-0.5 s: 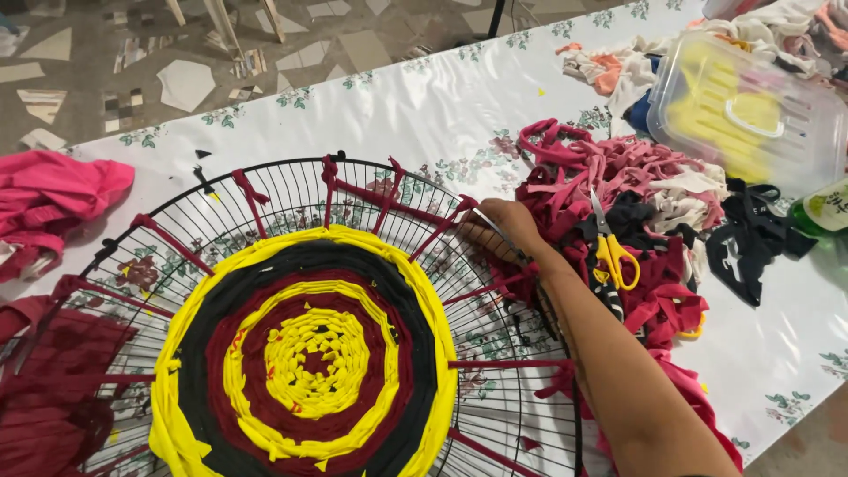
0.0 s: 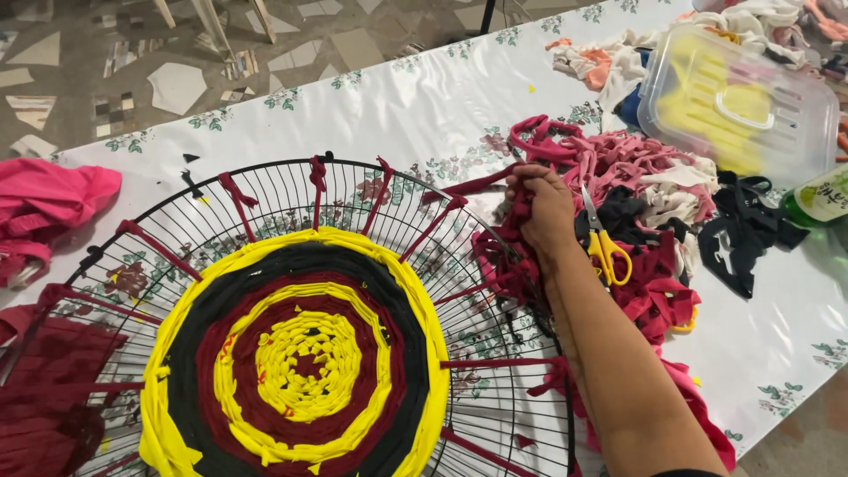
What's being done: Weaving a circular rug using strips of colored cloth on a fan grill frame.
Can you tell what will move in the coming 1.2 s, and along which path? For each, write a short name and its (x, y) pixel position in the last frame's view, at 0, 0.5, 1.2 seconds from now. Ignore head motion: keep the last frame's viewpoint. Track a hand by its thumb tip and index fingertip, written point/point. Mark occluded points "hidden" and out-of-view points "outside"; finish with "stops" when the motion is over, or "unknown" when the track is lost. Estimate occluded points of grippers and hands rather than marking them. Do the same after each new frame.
dark red cloth strip: (477, 184) (491, 204) (454, 375)
right hand: (527, 181)/(522, 169) (531, 190)/(514, 202) outside

